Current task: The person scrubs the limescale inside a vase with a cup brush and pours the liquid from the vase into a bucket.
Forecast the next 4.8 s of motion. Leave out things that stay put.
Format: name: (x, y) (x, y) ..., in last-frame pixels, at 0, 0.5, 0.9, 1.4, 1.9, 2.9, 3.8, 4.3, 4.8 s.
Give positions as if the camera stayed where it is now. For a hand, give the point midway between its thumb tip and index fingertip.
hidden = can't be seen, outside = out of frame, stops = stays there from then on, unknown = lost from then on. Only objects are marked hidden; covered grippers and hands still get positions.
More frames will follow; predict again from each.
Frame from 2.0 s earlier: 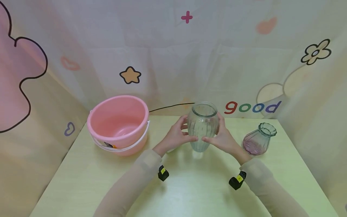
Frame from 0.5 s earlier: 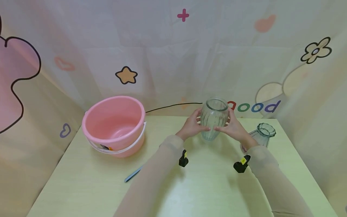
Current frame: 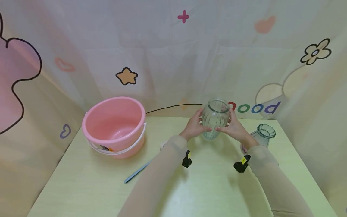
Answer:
small purple and green glass vase: (260, 139) (260, 139) (260, 139) (260, 139) (260, 139) (260, 139) (260, 139) (257, 141) (254, 144)
left hand: (208, 118) (207, 117) (208, 117) (206, 117) (203, 120) (223, 141) (230, 143) (231, 144) (235, 146)
right hand: (218, 117) (218, 117) (218, 117) (222, 117) (226, 120) (262, 138) (261, 137) (256, 138) (253, 141)

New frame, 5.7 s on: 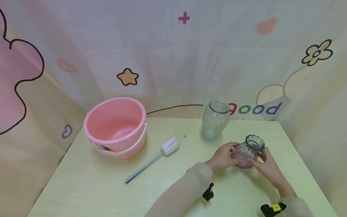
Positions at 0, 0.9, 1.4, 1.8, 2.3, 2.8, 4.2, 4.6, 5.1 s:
small purple and green glass vase: (248, 153) (234, 153) (217, 154) (203, 155) (188, 161) (179, 166) stops
left hand: (237, 150) (226, 150) (210, 151) (197, 152) (183, 157) (175, 162) (175, 165) (175, 164) (162, 161)
right hand: (248, 148) (235, 149) (219, 150) (208, 152) (193, 157) (185, 162) stops

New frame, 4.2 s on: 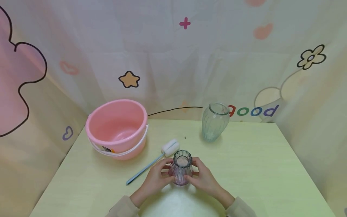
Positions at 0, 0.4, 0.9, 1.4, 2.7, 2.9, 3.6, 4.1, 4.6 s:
cup brush with blue handle and white sponge head: (154, 162) (154, 162) (154, 162) (154, 162) (156, 156) (157, 155) (155, 151) (160, 146) (163, 143)
left hand: (176, 165) (176, 164) (163, 162) (147, 165) (143, 163) (144, 160) (145, 147) (153, 138) (159, 129)

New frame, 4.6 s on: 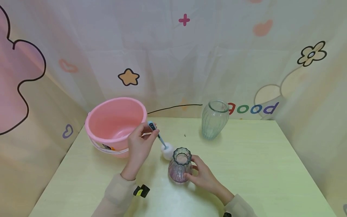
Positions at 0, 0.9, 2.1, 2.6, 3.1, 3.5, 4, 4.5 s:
cup brush with blue handle and white sponge head: (161, 140) (162, 128) (182, 129) (184, 131) (183, 131) stops
left hand: (158, 127) (162, 111) (186, 112) (190, 113) (193, 108) (185, 110) stops

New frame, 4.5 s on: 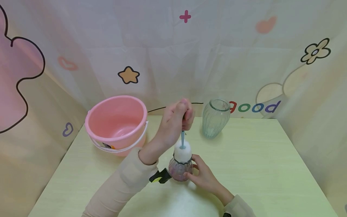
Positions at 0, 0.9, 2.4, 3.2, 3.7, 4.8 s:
cup brush with blue handle and white sponge head: (183, 134) (181, 136) (184, 144) (185, 151) (185, 151) (184, 147)
left hand: (188, 112) (183, 115) (192, 121) (192, 124) stops

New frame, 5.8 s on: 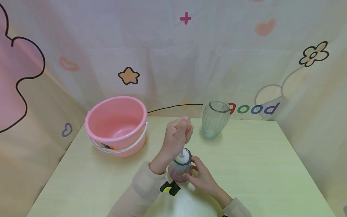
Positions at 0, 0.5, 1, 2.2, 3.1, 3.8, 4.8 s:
cup brush with blue handle and white sponge head: (182, 149) (184, 153) hidden (182, 165) (182, 158) (182, 163) (183, 169)

